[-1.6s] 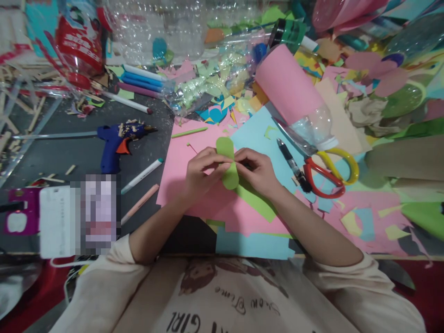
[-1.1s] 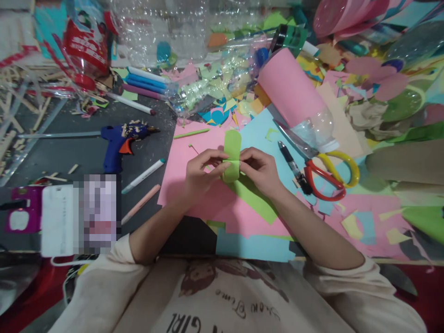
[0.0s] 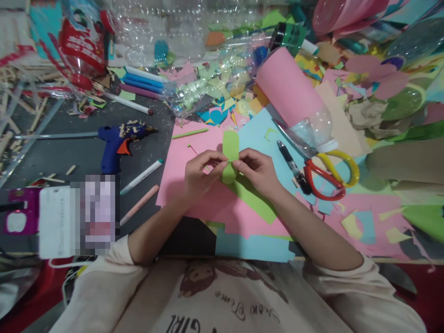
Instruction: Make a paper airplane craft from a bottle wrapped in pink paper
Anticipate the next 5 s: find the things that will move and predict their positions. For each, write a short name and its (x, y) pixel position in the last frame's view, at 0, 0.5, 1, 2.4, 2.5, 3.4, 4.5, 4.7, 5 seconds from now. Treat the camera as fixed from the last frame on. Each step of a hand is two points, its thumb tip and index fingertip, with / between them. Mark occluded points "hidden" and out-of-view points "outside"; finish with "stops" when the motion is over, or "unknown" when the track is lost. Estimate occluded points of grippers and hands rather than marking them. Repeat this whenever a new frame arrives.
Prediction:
small rounded green paper cutout: (230, 155) (230, 157) (229, 158) (228, 159) (228, 157) (229, 160) (230, 169) stops
left hand: (231, 163)/(225, 164) (231, 163)/(223, 162) (231, 163)/(216, 152) (226, 160)/(216, 151) (223, 160)/(213, 151) (231, 162)/(226, 160) (235, 167)/(228, 162) (233, 165)/(227, 162) (231, 163)/(225, 161)

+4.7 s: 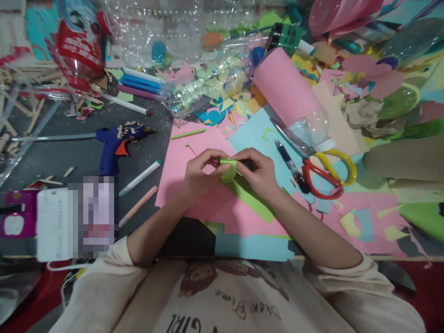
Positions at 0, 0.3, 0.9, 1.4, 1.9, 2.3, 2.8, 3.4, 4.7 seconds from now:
left hand: (232, 165)/(226, 162) (230, 163)/(223, 161) (228, 161)/(225, 164) (226, 161)/(225, 165) (226, 162)/(224, 167) (225, 164)/(223, 168) (219, 159)/(216, 161) (223, 161)/(223, 165) (214, 159)/(215, 163)
right hand: (231, 161)/(230, 165) (231, 161)/(229, 162) (229, 162)/(229, 163) (228, 162)/(229, 164) (230, 162)/(229, 168) (229, 164)/(229, 168) (232, 157)/(234, 162) (229, 161)/(231, 164) (237, 153)/(236, 158)

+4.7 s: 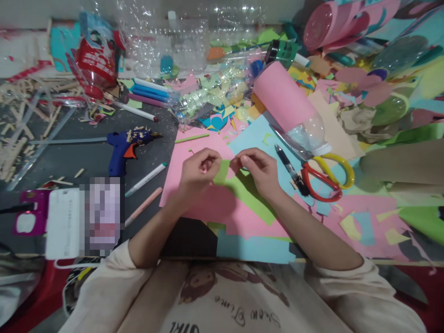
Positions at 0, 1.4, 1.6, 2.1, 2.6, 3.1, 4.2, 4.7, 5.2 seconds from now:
small rounded green paper cutout: (222, 171) (180, 167) stops
green rectangular paper sheet: (248, 195) (235, 172) (218, 179) (235, 188) (236, 184) (237, 175) (238, 180) (235, 180) (234, 180)
left hand: (217, 162)/(218, 165) (228, 183)/(228, 180) (216, 169)/(217, 166) (209, 187)/(211, 186) (207, 174)/(219, 170) (236, 207)/(243, 195) (231, 205)/(235, 187) (227, 203)/(225, 181) (231, 206)/(226, 182)
right hand: (239, 156)/(237, 161) (245, 196)/(242, 204) (235, 197)/(228, 193) (257, 182)/(262, 182) (258, 176)/(254, 170) (269, 173)/(264, 174) (235, 195)/(228, 178) (234, 199)/(228, 184) (234, 200)/(229, 186)

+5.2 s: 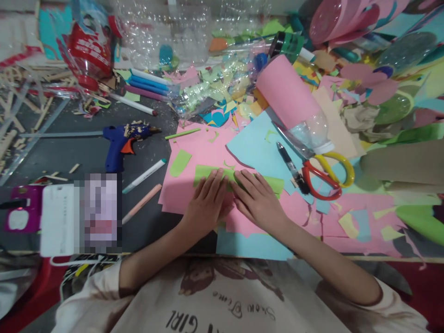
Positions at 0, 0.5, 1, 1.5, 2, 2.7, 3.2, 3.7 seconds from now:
left hand: (231, 203)/(227, 179) (230, 203)/(228, 179) (229, 202)/(228, 179) (228, 203)/(227, 179) (230, 202)/(227, 180) (218, 201)/(220, 178) (212, 195)/(214, 178) (211, 191)/(214, 178)
right hand: (234, 197)/(229, 183) (235, 198)/(229, 183) (235, 199)/(228, 185) (234, 199)/(228, 185) (235, 199)/(228, 186) (243, 192)/(239, 194) (274, 198)/(268, 199) (273, 192)/(274, 175)

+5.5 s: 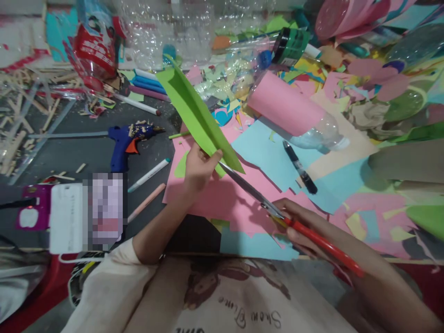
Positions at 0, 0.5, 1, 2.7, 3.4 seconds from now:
green rectangular paper sheet: (198, 118) (201, 107) (193, 111) (195, 112) (198, 109)
left hand: (224, 150)/(214, 139) (204, 136)/(207, 142) (200, 133)/(205, 142) (196, 142)/(206, 150) (203, 152)/(204, 147)

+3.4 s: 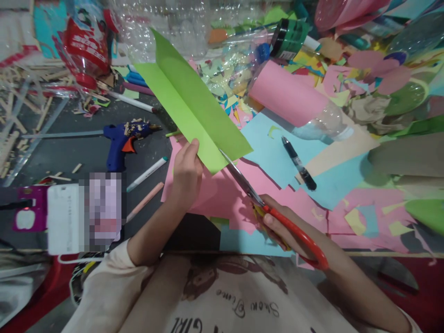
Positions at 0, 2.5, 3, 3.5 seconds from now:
green rectangular paper sheet: (194, 106) (213, 115) (227, 125) (221, 124)
left hand: (201, 150)/(201, 145) (225, 160)/(215, 141) (234, 166)/(218, 189) (237, 168)/(222, 188)
right hand: (257, 215)/(257, 219) (257, 216)/(247, 213) (260, 212)/(246, 213) (252, 211)/(245, 208)

